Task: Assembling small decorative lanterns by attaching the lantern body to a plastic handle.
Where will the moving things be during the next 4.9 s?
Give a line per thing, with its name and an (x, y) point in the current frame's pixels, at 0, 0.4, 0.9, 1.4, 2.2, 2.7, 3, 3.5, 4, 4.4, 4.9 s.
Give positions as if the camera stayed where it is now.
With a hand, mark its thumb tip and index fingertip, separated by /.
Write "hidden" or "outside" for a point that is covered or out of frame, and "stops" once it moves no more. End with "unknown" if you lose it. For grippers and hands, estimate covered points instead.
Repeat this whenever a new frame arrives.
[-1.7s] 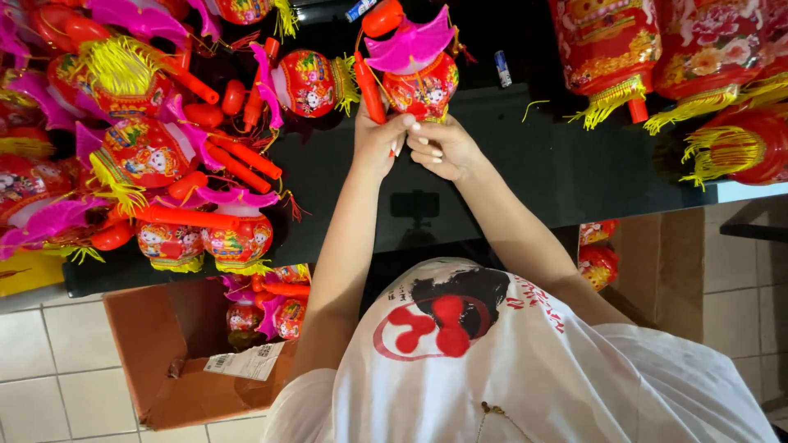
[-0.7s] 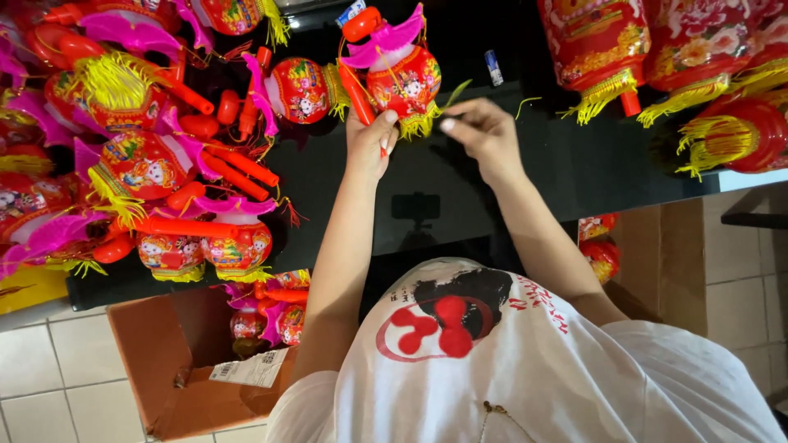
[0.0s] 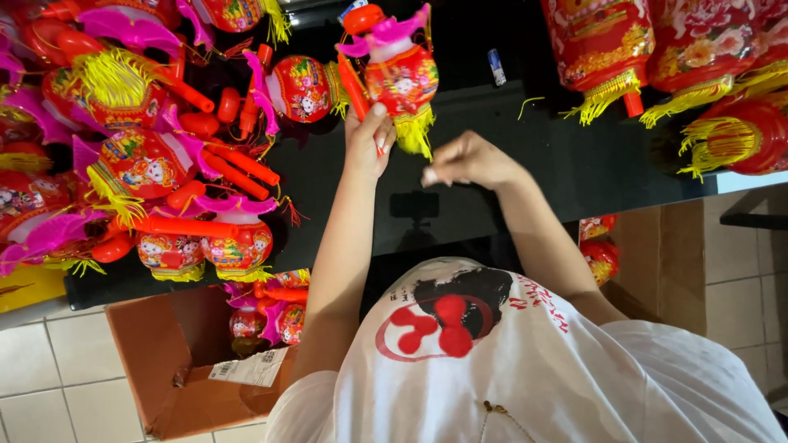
small red lantern with pink roof and yellow fringe: (400, 78) (421, 101) (449, 87) (418, 89) (433, 77) (446, 87) (419, 82) (379, 118) (397, 97) (414, 103) (373, 105)
red plastic tube handle: (355, 90) (375, 93) (376, 98) (372, 97) (361, 100) (369, 109) (359, 124) (416, 106) (453, 72) (471, 67) (464, 66)
left hand: (383, 105)/(376, 97) (385, 112)/(389, 112) (412, 112)/(392, 88) (417, 118)/(389, 78) (376, 106)/(371, 89) (380, 111)/(381, 95) (361, 123)/(375, 98) (425, 102)/(424, 82) (417, 114)/(361, 96) (451, 116)/(394, 74) (365, 109)/(356, 85)
right hand: (427, 171)/(430, 174) (442, 111)/(429, 88) (432, 116)/(482, 53) (454, 129)/(484, 61) (446, 106)/(454, 62) (432, 119)/(492, 75) (426, 124)/(462, 65) (461, 124)/(441, 106) (481, 91)/(461, 84) (486, 91)/(466, 85) (483, 87)/(459, 74)

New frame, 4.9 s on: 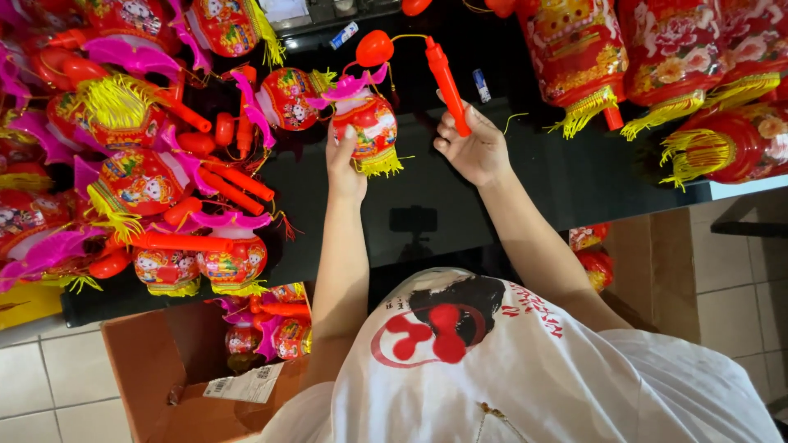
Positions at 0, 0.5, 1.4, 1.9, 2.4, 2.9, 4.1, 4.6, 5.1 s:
small red lantern with pink roof and yellow fringe: (364, 126) (348, 152) (313, 168) stops
red plastic tube handle: (448, 89) (431, 93) (411, 117) (413, 110) (408, 109) (408, 106) (404, 109) (408, 110) (437, 96)
left hand: (355, 130)/(347, 108) (386, 147)/(324, 131) (375, 100)/(381, 82) (373, 97)/(376, 89) (378, 98)/(381, 91) (377, 97)/(378, 90) (378, 100)/(380, 92) (377, 97)/(379, 91) (368, 92)/(374, 94)
right hand: (468, 107)/(445, 96) (453, 106)/(435, 97) (444, 114)/(430, 122) (435, 124)/(437, 117) (443, 115)/(436, 115) (445, 115)/(435, 104) (439, 118)/(425, 105) (431, 121)/(425, 106) (440, 112)/(447, 101)

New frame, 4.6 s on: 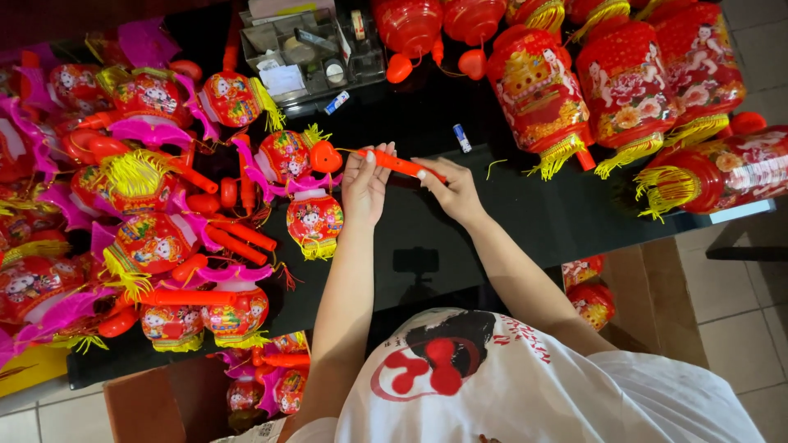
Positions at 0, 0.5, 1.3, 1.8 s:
red plastic tube handle: (399, 164) (424, 150) (364, 162) (383, 147)
blue and white battery: (336, 102) (336, 102) (331, 108) (410, 134)
left hand: (371, 154)/(372, 149) (362, 150)/(368, 152) (355, 156)/(352, 165) (380, 152)/(364, 161)
right hand: (420, 173)/(413, 160) (428, 163)/(434, 154) (348, 116)/(327, 95) (405, 137)/(400, 123)

